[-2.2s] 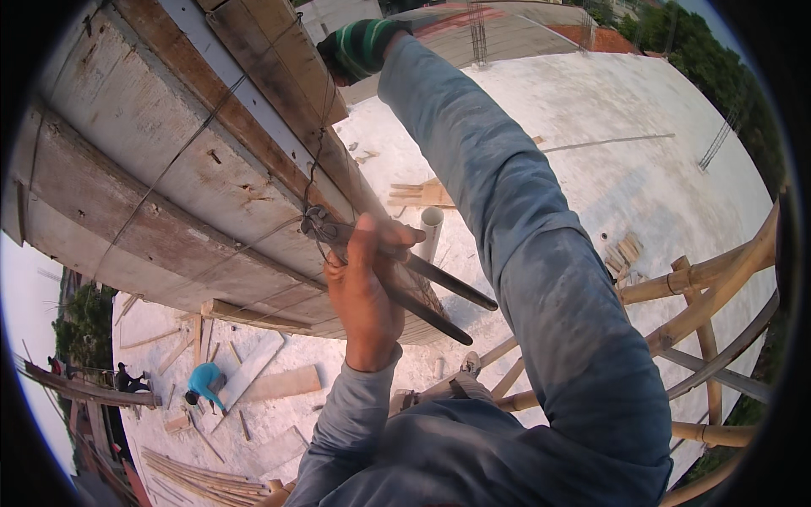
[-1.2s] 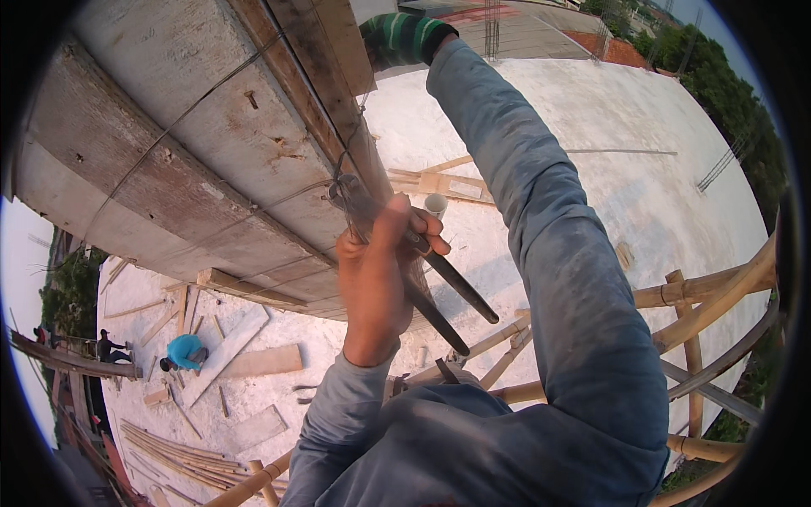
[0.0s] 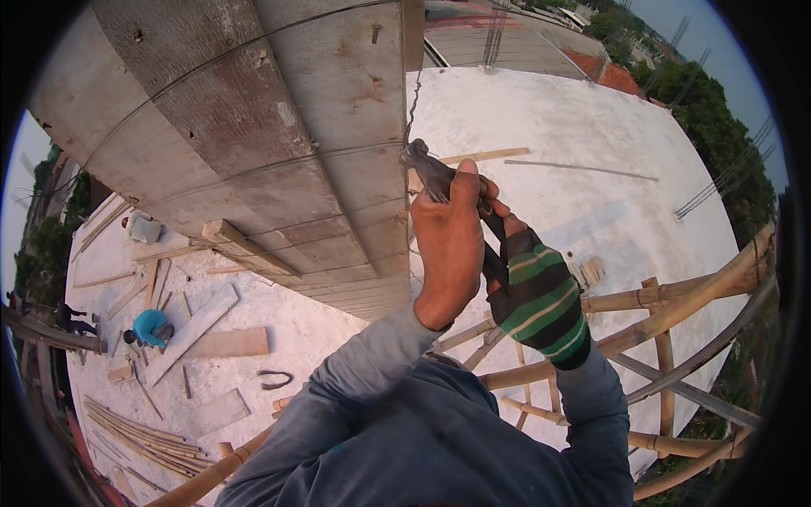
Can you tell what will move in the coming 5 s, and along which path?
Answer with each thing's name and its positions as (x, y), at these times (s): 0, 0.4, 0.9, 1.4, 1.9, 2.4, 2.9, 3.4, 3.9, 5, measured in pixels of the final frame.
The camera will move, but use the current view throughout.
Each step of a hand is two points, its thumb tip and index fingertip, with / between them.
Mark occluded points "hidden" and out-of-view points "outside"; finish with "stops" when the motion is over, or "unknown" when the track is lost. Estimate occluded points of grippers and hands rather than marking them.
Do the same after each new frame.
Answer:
black metal pincers with orange-banded handles: (469, 213) (483, 217) (489, 201) (483, 196) (495, 199) (484, 185) (484, 193) (498, 196) (464, 206) (419, 230)
left hand: (474, 165)/(489, 191) (460, 153)/(502, 156) (493, 141)/(508, 198) (447, 174)/(495, 160) (385, 149)/(433, 143) (421, 155)/(453, 127) (426, 156)/(460, 139) (480, 131)/(506, 167) (475, 163)/(497, 182) (443, 206)/(453, 227)
right hand: (500, 276)/(507, 216) (531, 278)/(486, 274) (530, 283)/(537, 232) (523, 288)/(514, 244) (527, 276)/(515, 240) (548, 276)/(540, 211) (529, 281)/(530, 236) (523, 260)/(535, 212) (487, 278)/(474, 273) (418, 303)/(408, 298)

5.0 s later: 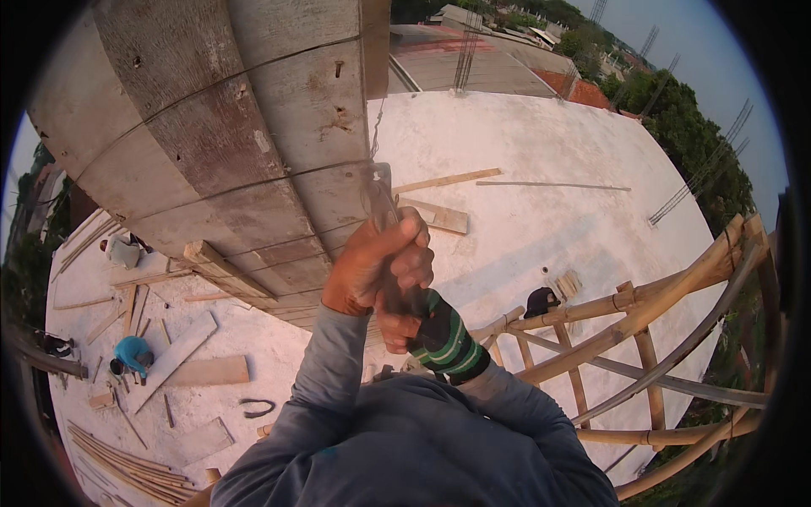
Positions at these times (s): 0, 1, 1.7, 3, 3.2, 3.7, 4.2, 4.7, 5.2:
black metal pincers with orange-banded handles: (390, 241) (443, 217) (457, 210) (444, 197) (453, 191) (555, 173) (524, 176) (482, 159) (479, 149)
left hand: (411, 217)/(422, 236) (435, 186)/(464, 174) (426, 147)/(465, 169) (439, 199)/(457, 180) (384, 194)/(413, 164) (387, 144)/(418, 136) (401, 141)/(416, 137) (391, 168)/(411, 149) (400, 166)/(423, 159)
right hand: (393, 311)/(382, 308) (475, 277)/(466, 276) (492, 251)/(489, 220) (480, 252)/(484, 233) (492, 240)/(484, 214) (549, 247)/(546, 207) (538, 237)/(535, 183) (549, 210)/(529, 140) (560, 174)/(524, 114)

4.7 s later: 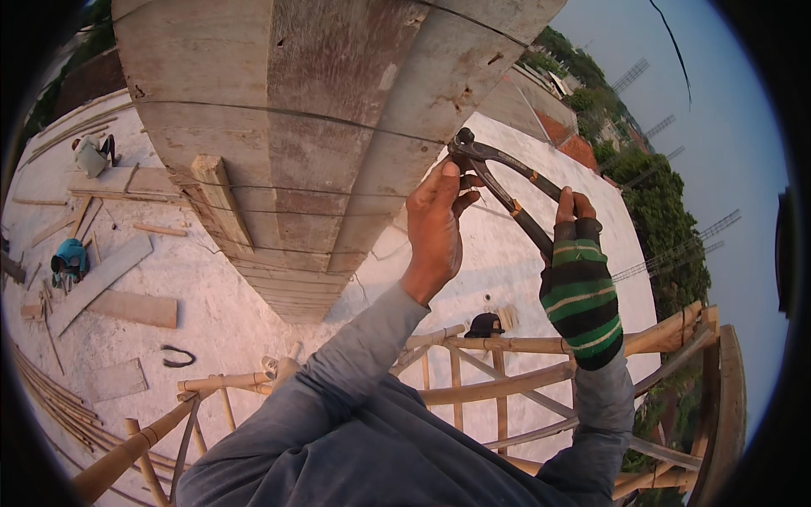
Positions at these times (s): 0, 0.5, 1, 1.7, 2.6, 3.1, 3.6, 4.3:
black metal pincers with orange-banded handles: (517, 188) (518, 178) (507, 188) (526, 143) (512, 149) (464, 196) (453, 197) (474, 211)
left hand: (449, 165)/(466, 155) (458, 167)/(474, 168) (266, 188)/(286, 161) (139, 81)/(151, 94) (124, 83)/(142, 87) (116, 87)/(130, 76) (119, 85)/(135, 78) (124, 80)/(138, 77)
right hand: (556, 249)/(566, 187) (576, 223)/(572, 166) (549, 222)/(557, 189) (597, 147)/(595, 122) (560, 152)/(564, 132) (496, 220)/(510, 211) (476, 218)/(486, 213) (496, 273)/(507, 259)

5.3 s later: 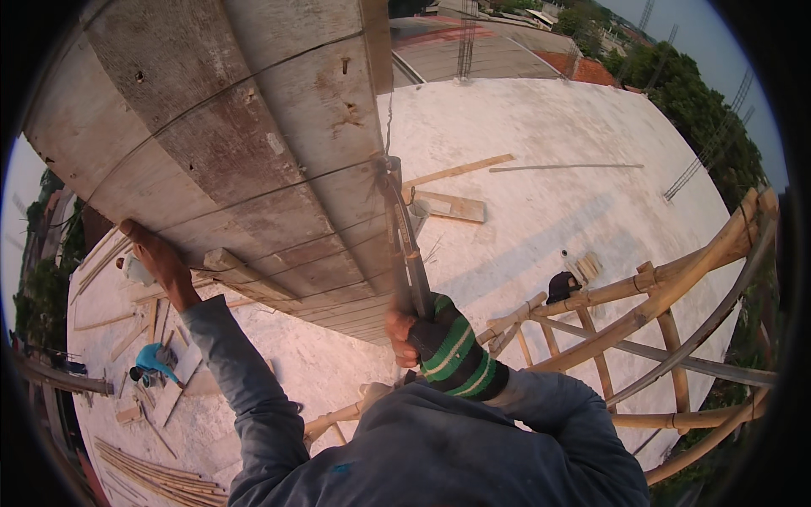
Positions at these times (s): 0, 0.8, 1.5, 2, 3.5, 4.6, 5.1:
black metal pincers with orange-banded handles: (405, 241) (390, 241) (451, 232) (465, 195) (460, 171) (458, 185) (512, 215)
left hand: (123, 230)/(130, 212) (121, 226)/(133, 216) (445, 162)/(462, 181) (435, 163)/(446, 168) (462, 147)/(456, 150) (413, 179)/(422, 163) (399, 179)/(406, 171)
right hand: (390, 320)/(389, 316) (371, 314)/(377, 327) (482, 292)/(477, 294) (505, 241)/(517, 247) (517, 205)/(512, 185) (513, 231)/(486, 194) (524, 285)/(509, 261)

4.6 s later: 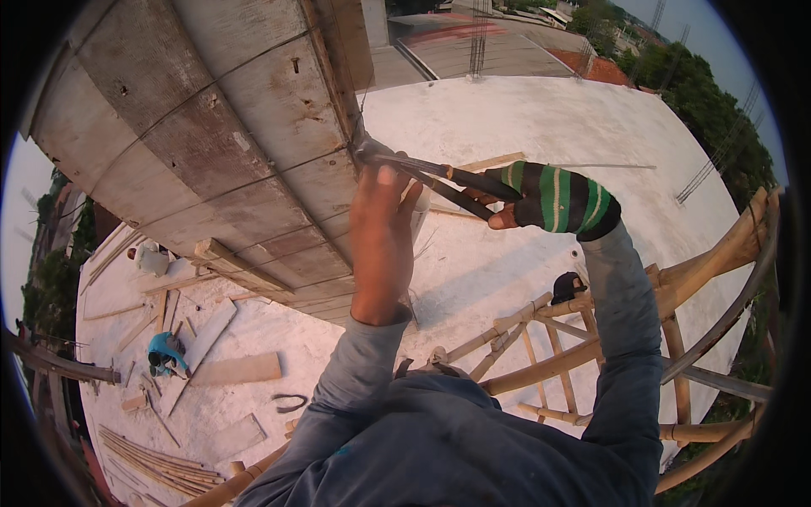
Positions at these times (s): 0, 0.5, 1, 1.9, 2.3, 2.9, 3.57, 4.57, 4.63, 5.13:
black metal pincers with orange-banded handles: (437, 177) (501, 210) (590, 249) (350, 262) (154, 284) (115, 251) (93, 242) (84, 255) (83, 256) (83, 228)
left hand: (379, 171)/(395, 155) (369, 171)/(382, 164) (192, 218)/(160, 225) (83, 194)/(90, 182) (74, 186)/(81, 177) (68, 209)/(75, 191) (68, 221)/(80, 203) (85, 246)/(90, 207) (94, 249)/(104, 225) (94, 217)/(89, 205)
right hand: (494, 225)/(468, 187) (512, 283)/(497, 258) (571, 296)/(572, 275) (366, 347)/(348, 324) (192, 339)/(184, 330) (131, 307)/(125, 297) (97, 301)/(93, 285) (81, 297)/(81, 292) (81, 295)/(82, 291) (101, 258)/(101, 235)

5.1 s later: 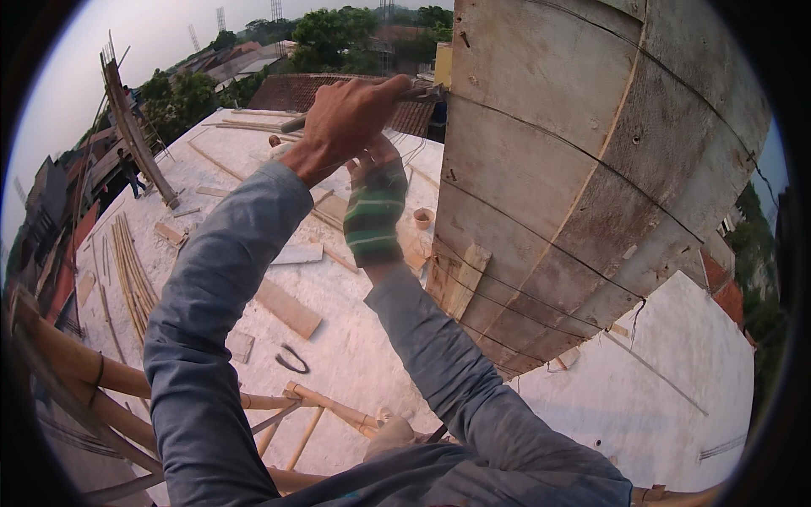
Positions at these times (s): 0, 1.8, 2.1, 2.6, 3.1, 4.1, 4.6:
black metal pincers with orange-banded handles: (365, 106) (371, 134) (374, 114) (383, 139) (393, 111) (368, 107) (350, 97)
left hand: (388, 112)/(392, 97) (361, 173)/(357, 171) (355, 131)/(356, 110) (368, 184)/(365, 160) (378, 134)/(371, 116) (336, 115)/(338, 95) (290, 107)/(274, 100)
right hand: (364, 151)/(372, 131) (406, 90)/(384, 108) (411, 73)/(380, 99) (400, 90)/(400, 124) (389, 79)/(389, 110) (383, 67)/(374, 85) (369, 74)/(386, 64)

